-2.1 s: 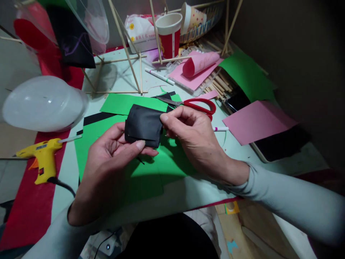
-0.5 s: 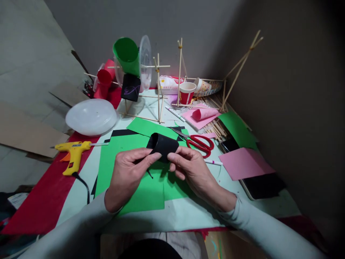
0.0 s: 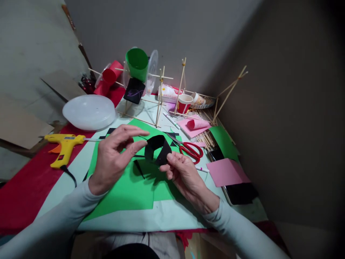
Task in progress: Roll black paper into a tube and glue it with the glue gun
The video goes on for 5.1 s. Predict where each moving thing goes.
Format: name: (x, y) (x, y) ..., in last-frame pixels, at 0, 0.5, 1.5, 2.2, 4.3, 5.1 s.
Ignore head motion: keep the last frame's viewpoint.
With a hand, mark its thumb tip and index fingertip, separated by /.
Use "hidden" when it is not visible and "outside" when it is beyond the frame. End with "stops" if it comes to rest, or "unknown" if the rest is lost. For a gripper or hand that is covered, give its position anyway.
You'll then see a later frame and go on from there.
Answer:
black paper strip: (158, 150) (155, 157) (156, 170) (159, 156) (163, 170) (162, 160)
left hand: (147, 139)/(151, 136) (150, 143)/(156, 146) (167, 169)/(167, 170) (145, 158)/(162, 157) (161, 160)/(167, 164) (171, 154)/(168, 154)
right hand: (167, 153)/(169, 161) (162, 159)/(166, 167) (166, 158)/(167, 165) (168, 171)/(171, 177) (185, 161)/(179, 155) (183, 150)/(179, 144)

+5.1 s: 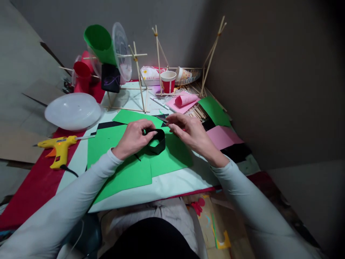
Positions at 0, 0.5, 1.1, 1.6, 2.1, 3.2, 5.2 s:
red-handled scissors: (163, 120) (163, 120) (163, 120) (163, 120) (163, 120) (163, 120) (179, 116)
left hand: (159, 133)/(157, 134) (142, 134)/(146, 124) (147, 138)/(149, 131) (137, 185)/(144, 170) (132, 184)/(140, 176) (135, 184)/(142, 175) (143, 116)/(144, 119)
right hand: (169, 125)/(165, 121) (168, 156)/(174, 128) (168, 163)/(180, 134) (145, 156)/(143, 134) (148, 149)/(147, 137) (147, 152)/(146, 130) (181, 120)/(180, 121)

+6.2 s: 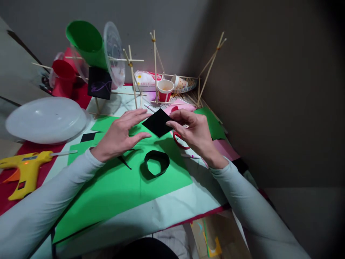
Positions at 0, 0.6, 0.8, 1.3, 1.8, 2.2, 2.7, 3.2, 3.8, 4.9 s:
black paper strip: (156, 164) (157, 163) (168, 148) (158, 153) (153, 158) (155, 157) (155, 158) (152, 159) (154, 158) (149, 158)
black paper square: (159, 123) (135, 145) (143, 155) (151, 165) stops
left hand: (151, 133)/(152, 118) (131, 144)/(129, 144) (140, 153)/(142, 144) (150, 167)/(152, 146) (153, 169)/(153, 147) (153, 166)/(151, 149) (154, 173)/(154, 145) (155, 172)/(154, 154) (146, 172)/(150, 142) (125, 213)/(130, 204)
right hand: (166, 123)/(167, 122) (166, 177)/(163, 172) (176, 162)/(176, 162) (165, 164)/(168, 162) (162, 168)/(160, 168) (167, 163)/(158, 149) (170, 161)/(161, 150) (168, 161)/(159, 159) (165, 168)/(158, 147) (151, 174)/(164, 132)

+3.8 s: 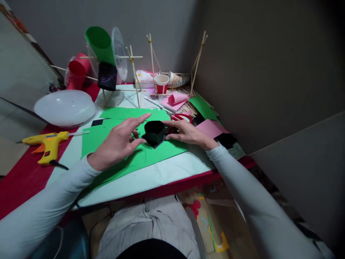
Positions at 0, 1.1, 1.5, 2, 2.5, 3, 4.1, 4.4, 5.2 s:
left hand: (148, 138)/(150, 114) (132, 171)/(136, 166) stops
right hand: (164, 139)/(157, 125) (152, 138)/(161, 106) (137, 135)/(137, 124) (140, 132)/(142, 132) (137, 134)/(138, 125) (199, 95)/(184, 103) (166, 106)/(163, 114) (163, 107)/(161, 116) (152, 121)/(153, 124)

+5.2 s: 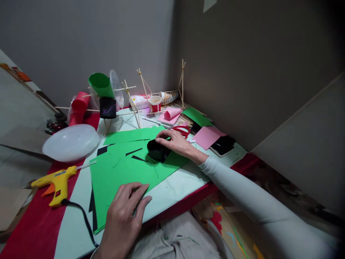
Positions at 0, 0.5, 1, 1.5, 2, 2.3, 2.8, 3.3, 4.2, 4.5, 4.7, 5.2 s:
black paper strip: (157, 150) (157, 142) (146, 130) (153, 137) (154, 140) (152, 139) (145, 133) (147, 135) (138, 141) (135, 140) (133, 138) (141, 119)
left hand: (148, 194)/(150, 186) (144, 198)/(150, 190) (132, 128)/(135, 131) (145, 138)/(144, 143) (146, 137)/(147, 143) (143, 138)/(142, 143) (127, 127)/(121, 131) (127, 140)/(121, 135) (122, 129)/(118, 121) (127, 128)/(116, 119) (120, 125)/(113, 119) (132, 99)/(136, 97)
right hand: (156, 139)/(157, 142) (159, 131)/(158, 136) (157, 120)/(153, 120) (163, 126)/(152, 122) (166, 128)/(151, 127) (161, 124)/(155, 126) (156, 120)/(168, 126) (158, 121)/(172, 127) (135, 136)/(138, 136) (132, 132)/(139, 134) (129, 127)/(135, 130) (147, 104)/(148, 94)

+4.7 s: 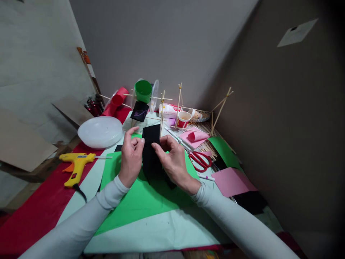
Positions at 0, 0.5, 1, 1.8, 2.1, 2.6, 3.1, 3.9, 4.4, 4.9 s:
black paper strip: (151, 150) (169, 132) (172, 129) (172, 130) (170, 129) (170, 125) (173, 121) (173, 123) (173, 120) (174, 117)
left hand: (146, 137)/(141, 127) (166, 117)/(171, 115) (169, 124)/(167, 117) (170, 126)/(169, 120) (168, 125)/(167, 116) (166, 123)/(164, 117) (168, 126)/(164, 119) (169, 124)/(165, 119) (168, 123)/(167, 114) (169, 121)/(166, 111)
right hand: (153, 143)/(158, 148) (179, 125)/(183, 114) (179, 126)/(176, 114) (179, 125)/(178, 120) (176, 130)/(174, 122) (174, 132)/(172, 124) (177, 127)/(176, 121) (177, 129)/(175, 117) stops

